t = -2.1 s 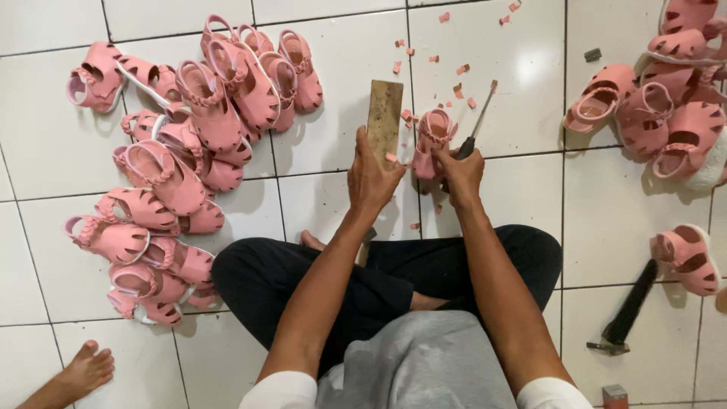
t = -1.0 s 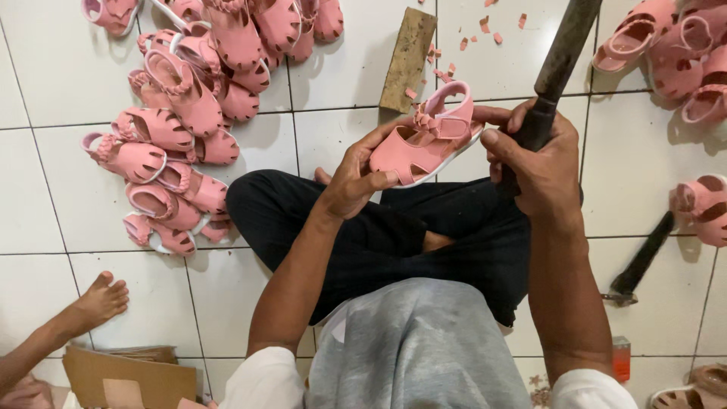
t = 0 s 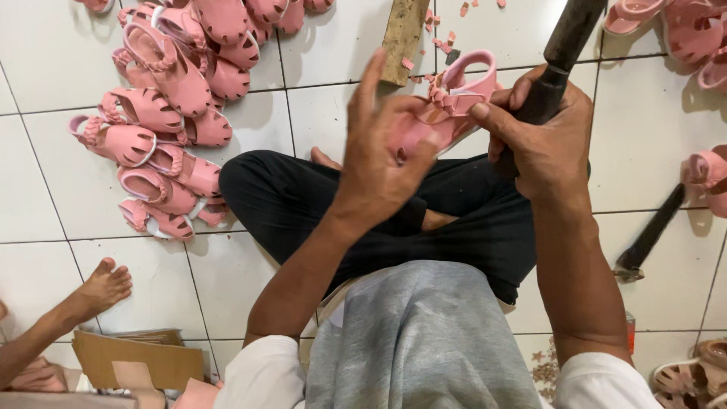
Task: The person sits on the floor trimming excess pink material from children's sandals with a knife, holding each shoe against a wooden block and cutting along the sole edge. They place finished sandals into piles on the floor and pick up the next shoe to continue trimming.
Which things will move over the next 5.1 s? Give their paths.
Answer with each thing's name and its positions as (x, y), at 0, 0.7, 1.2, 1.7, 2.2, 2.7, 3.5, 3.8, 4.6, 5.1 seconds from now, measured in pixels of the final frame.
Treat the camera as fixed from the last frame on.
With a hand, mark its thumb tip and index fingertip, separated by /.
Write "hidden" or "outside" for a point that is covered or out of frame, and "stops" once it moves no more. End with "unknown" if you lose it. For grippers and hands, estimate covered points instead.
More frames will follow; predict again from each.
large knife with black handle: (557, 68) (553, 67) (459, 77) (436, 89) (450, 62) (450, 56) (449, 93) (437, 88) stops
pink child's sandal: (441, 110) (460, 95) (419, 123) (397, 137) (411, 108) (412, 94) (407, 95) stops
left hand: (432, 140)/(420, 112) (459, 116)/(448, 115) (405, 114)/(403, 114) (387, 133)/(387, 136) (399, 78)/(394, 78) (397, 67)/(373, 52) (397, 70)/(379, 63) (395, 75)/(377, 60) stops
right hand: (480, 108)/(514, 105) (474, 108)/(507, 112) (428, 134)/(443, 110) (446, 108)/(447, 118) (427, 104)/(438, 103) (429, 90)/(442, 89) (456, 96)/(459, 100) (452, 99)/(463, 96) (452, 102)/(467, 92) (449, 101)/(464, 89)

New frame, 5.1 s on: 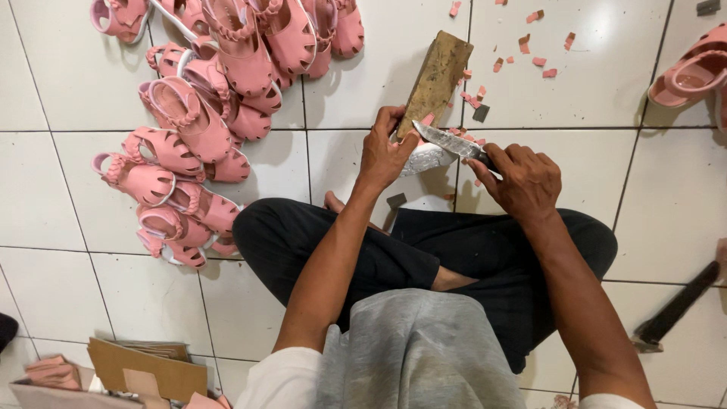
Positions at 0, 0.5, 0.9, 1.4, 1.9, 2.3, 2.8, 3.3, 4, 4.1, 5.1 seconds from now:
large knife with black handle: (458, 145) (457, 146) (460, 149) (454, 144) (459, 148) (455, 144) (446, 133) (480, 150) (465, 137) (478, 140) (494, 137)
pink child's sandal: (429, 155) (430, 156) (429, 157) (428, 156) (430, 157) (429, 156) (427, 155) (429, 149) (429, 149) (431, 149) (246, 118)
left hand: (416, 132)/(405, 109) (416, 133)/(404, 110) (416, 131)/(405, 112) (417, 132)/(404, 112) (417, 131)/(404, 111) (417, 133)/(402, 110) (419, 129)/(403, 115) (419, 130)/(400, 112) (421, 131)/(400, 122) (422, 131)/(400, 122) (277, 148)/(245, 114)
right hand: (472, 163)/(490, 153) (472, 164)/(488, 153) (474, 164)/(489, 153) (468, 159)/(484, 147) (474, 167)/(488, 155) (468, 163)/(484, 152) (460, 147)/(470, 137) (497, 168)/(504, 167) (485, 158)/(495, 151) (495, 161)/(503, 158) (473, 173)/(475, 172)

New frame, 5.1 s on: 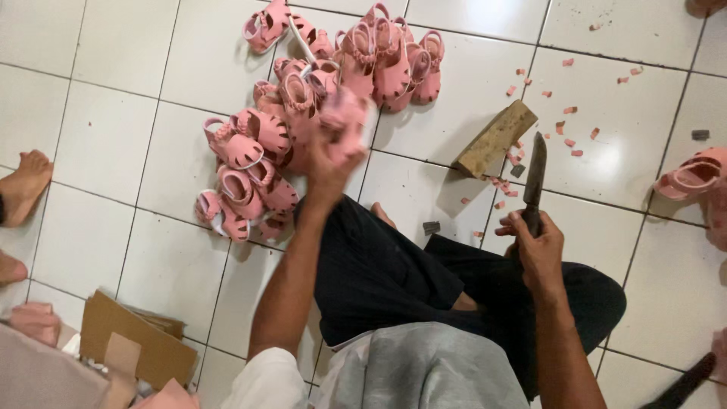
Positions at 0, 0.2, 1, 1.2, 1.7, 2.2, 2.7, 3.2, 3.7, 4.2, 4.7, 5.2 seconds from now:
large knife with black handle: (534, 187) (583, 192) (670, 204) outside outside (682, 227) outside outside outside outside (660, 172) outside
pink child's sandal: (344, 123) (234, 77) hidden hidden hidden hidden hidden hidden hidden hidden hidden (259, 73)
pink child's sandal: (691, 176) (691, 176) (691, 176) (691, 176) (670, 195) (579, 180) (538, 167) stops
pink child's sandal: outside outside outside outside (709, 252) (709, 252) (709, 252) (579, 236) (577, 208) (564, 208) (550, 213) (553, 194)
pink child's sandal: hidden hidden outside outside outside outside outside outside outside outside outside (715, 261)
bunch of three pink sandals: outside outside outside outside outside (622, 205) (611, 196) stops
bunch of two pink sandals: hidden outside outside outside outside outside outside outside (717, 198) (665, 195) stops
pink child's sandal: hidden outside outside outside outside outside outside outside outside outside (666, 169) (670, 170)
left hand: (364, 148)/(339, 122) (277, 90)/(241, 78) (308, 105)/(292, 93) (402, 147)/(397, 134) (596, 226)/(619, 193) (553, 195)/(565, 174) (549, 226)/(552, 191) (522, 243)/(520, 235) (527, 215)/(526, 205) (527, 219)/(523, 202) (523, 220)/(519, 202) (529, 234)/(549, 196)
right hand: (512, 212)/(511, 214) (555, 218)/(557, 215) (643, 234)/(676, 229) outside outside (656, 242)/(669, 240) outside outside outside outside (660, 203)/(668, 195) (711, 260)/(724, 270)

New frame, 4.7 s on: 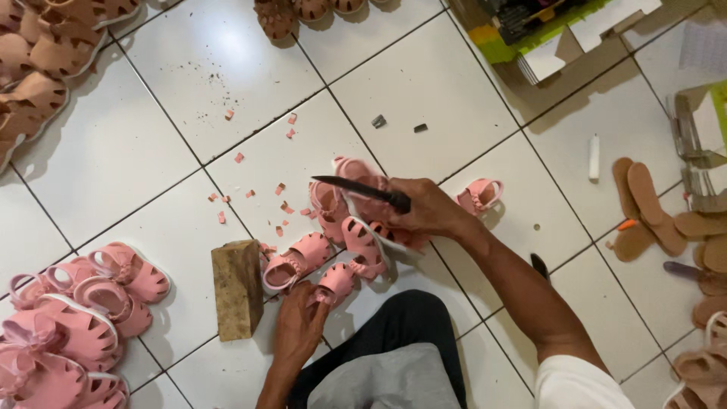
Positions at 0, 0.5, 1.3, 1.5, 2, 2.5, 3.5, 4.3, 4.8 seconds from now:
large knife with black handle: (363, 191) (462, 176) outside outside (238, 393) (257, 332) (290, 248) (280, 302) (279, 279)
pink child's sandal: (334, 285) (322, 250) stops
pink child's sandal: (479, 197) (452, 230) outside outside outside outside outside (242, 407) (238, 371)
left hand: (328, 301)/(315, 285) (343, 307)/(321, 272) outside outside outside outside/(232, 396) (244, 374)/(240, 373) (256, 337)/(257, 336) (251, 307)/(228, 313)
right hand: (385, 215)/(387, 198) (463, 204)/(478, 200) outside outside outside (262, 394)/(283, 388) (281, 279)/(279, 266) (287, 355)/(284, 317) (278, 322)/(287, 301)

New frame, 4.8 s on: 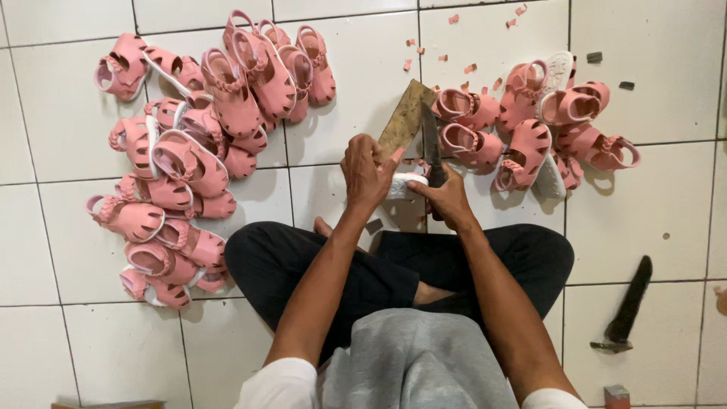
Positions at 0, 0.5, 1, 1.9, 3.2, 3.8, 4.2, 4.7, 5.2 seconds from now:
large knife with black handle: (432, 148) (438, 178) (431, 175) (432, 174) (428, 171) stops
right hand: (410, 182)/(423, 172) (444, 185)/(448, 184) (446, 186)/(453, 185) (448, 187)/(461, 178) (442, 182)/(454, 172) (437, 181)/(449, 167) (435, 179)/(445, 165) (437, 180)/(447, 166) (441, 184)/(449, 168)

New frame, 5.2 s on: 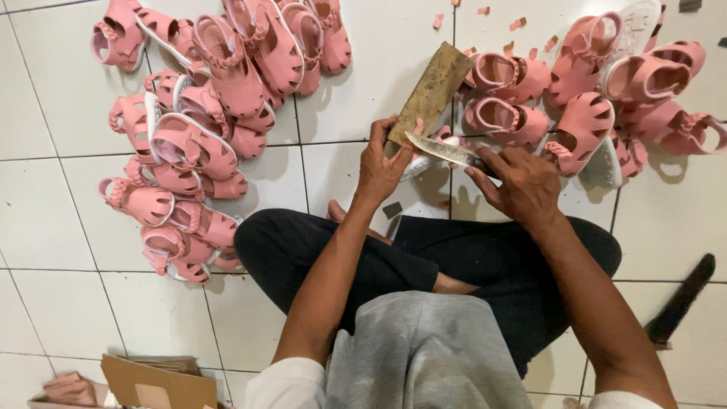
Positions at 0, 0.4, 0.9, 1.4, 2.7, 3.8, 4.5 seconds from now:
large knife with black handle: (452, 153) (447, 150) (457, 141) (491, 133) (526, 104) (579, 139) (574, 145)
pink child's sandal: (508, 120) (508, 120) (508, 120) (508, 120) (485, 169) (461, 193) (455, 190)
pink child's sandal: (421, 161) (422, 161) (427, 157) (427, 173) (165, 78) stops
left hand: (409, 144)/(396, 121) (410, 145)/(395, 120) (412, 144)/(396, 121) (423, 173)/(410, 166) (285, 157)/(265, 134) (448, 235)/(441, 208) (446, 210)/(436, 206)
right hand: (470, 170)/(481, 151) (462, 165)/(474, 146) (475, 153)/(486, 139) (495, 164)/(492, 176) (492, 156)/(514, 159) (475, 198)/(501, 210) (467, 201)/(498, 202)

